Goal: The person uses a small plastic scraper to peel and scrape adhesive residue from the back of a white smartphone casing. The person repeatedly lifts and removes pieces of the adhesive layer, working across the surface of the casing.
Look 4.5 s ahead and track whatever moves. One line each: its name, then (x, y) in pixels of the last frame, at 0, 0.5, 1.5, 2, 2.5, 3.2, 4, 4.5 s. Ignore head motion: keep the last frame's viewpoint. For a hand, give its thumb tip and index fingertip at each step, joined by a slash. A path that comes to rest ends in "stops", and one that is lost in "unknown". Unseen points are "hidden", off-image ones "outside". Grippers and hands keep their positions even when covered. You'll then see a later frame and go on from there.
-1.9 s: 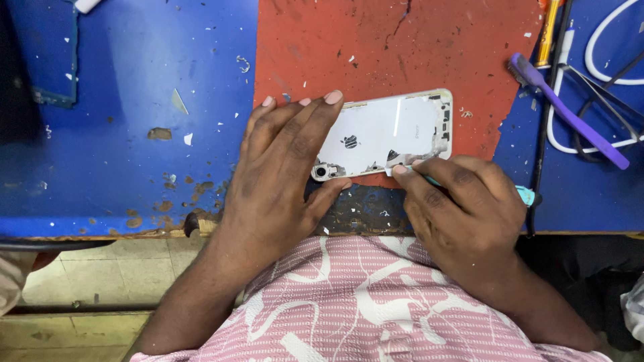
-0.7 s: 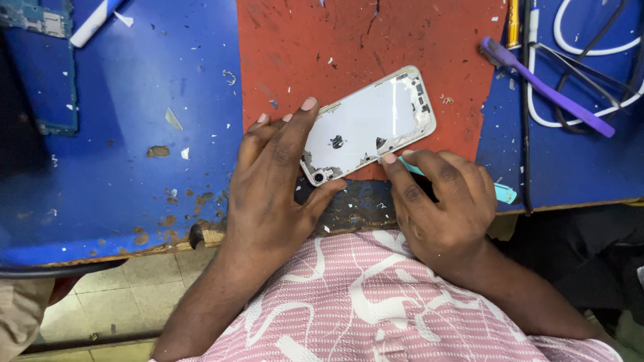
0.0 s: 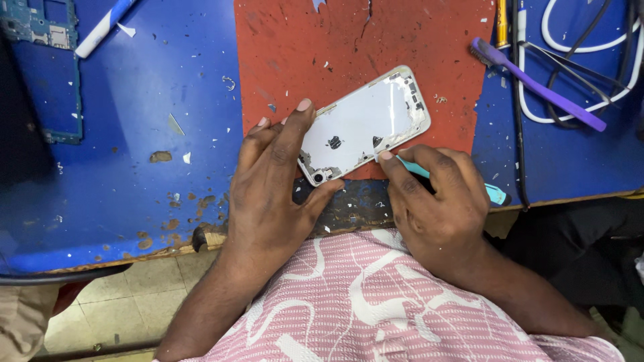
left hand: (343, 190)/(304, 108) (344, 183)/(298, 97) (342, 187)/(302, 104) (343, 182)/(292, 92) (344, 186)/(296, 97) stops
right hand: (394, 182)/(383, 153) (388, 169)/(383, 151) (390, 174)/(381, 150) (388, 168)/(379, 150) (395, 177)/(384, 153) (393, 172)/(381, 149) stops

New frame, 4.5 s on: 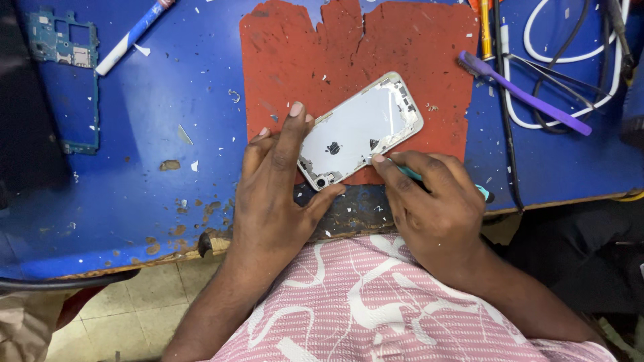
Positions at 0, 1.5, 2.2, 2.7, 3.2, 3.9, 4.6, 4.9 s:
teal scraper tool: (433, 179) (427, 174) (447, 170) (444, 143) (454, 164) (449, 172) (456, 164) (451, 163)
left hand: (343, 194)/(296, 109) (352, 185)/(357, 141) (251, 133)/(249, 113) (350, 213)/(321, 142) (379, 215)/(342, 132) (369, 214)/(330, 132) (366, 219)/(326, 134) (365, 215)/(322, 127)
right hand: (387, 178)/(376, 154) (387, 170)/(389, 150) (421, 167)/(403, 146) (405, 137)/(397, 116) (400, 170)/(395, 152) (395, 176)/(389, 151) stops

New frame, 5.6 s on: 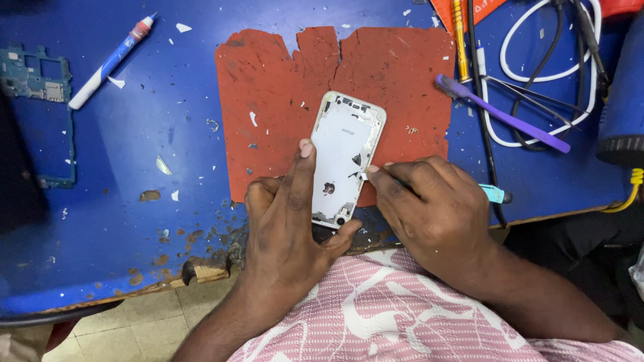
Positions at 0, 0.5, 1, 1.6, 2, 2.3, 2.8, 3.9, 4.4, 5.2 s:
teal scraper tool: (436, 185) (434, 178) (430, 177) (430, 183) (428, 184) (426, 182) (422, 180) (427, 182) (424, 180) (420, 183)
left hand: (355, 232)/(303, 150) (349, 223)/(295, 140) (350, 223)/(295, 139) (353, 228)/(298, 143) (353, 228)/(302, 146) (354, 227)/(302, 145) (352, 226)/(308, 144) (354, 225)/(339, 170) stops

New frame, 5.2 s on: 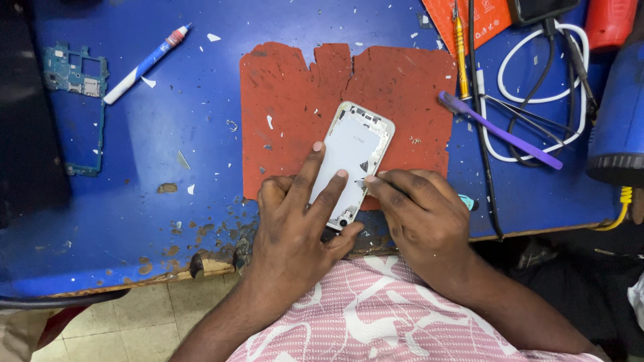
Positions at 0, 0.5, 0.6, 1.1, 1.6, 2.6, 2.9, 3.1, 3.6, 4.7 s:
teal scraper tool: (421, 193) (421, 192) (421, 190) (455, 179) (444, 187) (437, 184) (428, 177) (433, 183) (427, 189) (425, 187)
left hand: (355, 231)/(340, 175) (353, 232)/(340, 174) (353, 231)/(340, 173) (358, 233)/(339, 169) (359, 187)/(356, 172) (357, 215)/(321, 148) (362, 219)/(331, 148) (362, 223)/(334, 152) (363, 226)/(337, 160) (355, 223)/(348, 167)
right hand: (379, 199)/(371, 178) (377, 193)/(372, 170) (373, 195)/(368, 165) (410, 167)/(406, 146) (404, 182)/(400, 164) (397, 186)/(391, 174) (382, 191)/(374, 175) (384, 197)/(376, 178) (385, 200)/(377, 177) (383, 193)/(377, 174)

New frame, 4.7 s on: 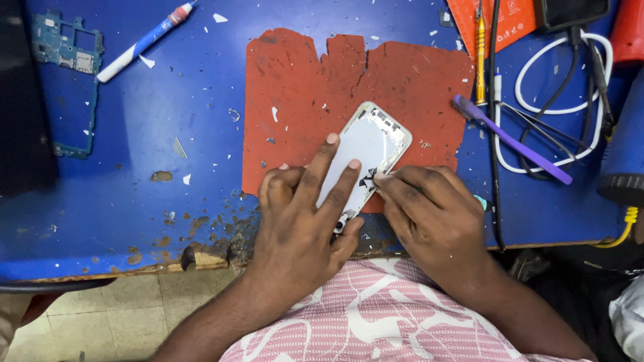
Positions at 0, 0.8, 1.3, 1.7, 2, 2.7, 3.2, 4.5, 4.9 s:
white smartphone casing: (358, 166) (348, 163) (340, 159) (341, 160) (350, 163) stops
teal scraper tool: (429, 192) (449, 190) (457, 194) (465, 194) (455, 196) (429, 189) (425, 190) (433, 189) (427, 191)
left hand: (354, 223)/(351, 166) (351, 188)/(368, 164) (374, 185)/(375, 169) (350, 201)/(359, 167) (356, 221)/(333, 156) (352, 218)/(340, 148) (351, 219)/(347, 166) (357, 223)/(348, 174) (342, 199)/(357, 166)
right hand: (384, 195)/(380, 175) (414, 174)/(417, 165) (423, 175)/(426, 165) (428, 171)/(432, 161) (419, 183)/(414, 170) (379, 198)/(375, 177) (386, 197)/(373, 177) (396, 187)/(391, 171) (382, 199)/(376, 177)

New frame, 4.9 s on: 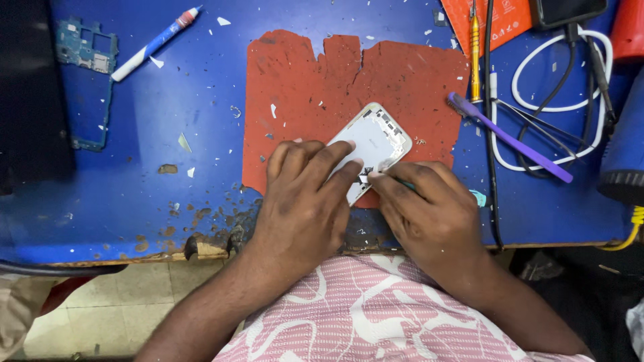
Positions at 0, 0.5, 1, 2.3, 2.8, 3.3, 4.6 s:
teal scraper tool: (426, 189) (425, 189) (449, 198) (428, 198) (427, 200) (437, 196) (432, 199)
left hand: (342, 197)/(357, 164) (336, 198)/(355, 165) (384, 202)/(386, 186) (349, 230)/(332, 160) (348, 230)/(328, 161) (340, 226)/(329, 156) (366, 211)/(334, 137)
right hand: (382, 197)/(375, 175) (377, 196)/(374, 175) (416, 200)/(409, 179) (383, 194)/(384, 179) (382, 200)/(385, 183) (385, 216)/(383, 198) (382, 213)/(371, 192)

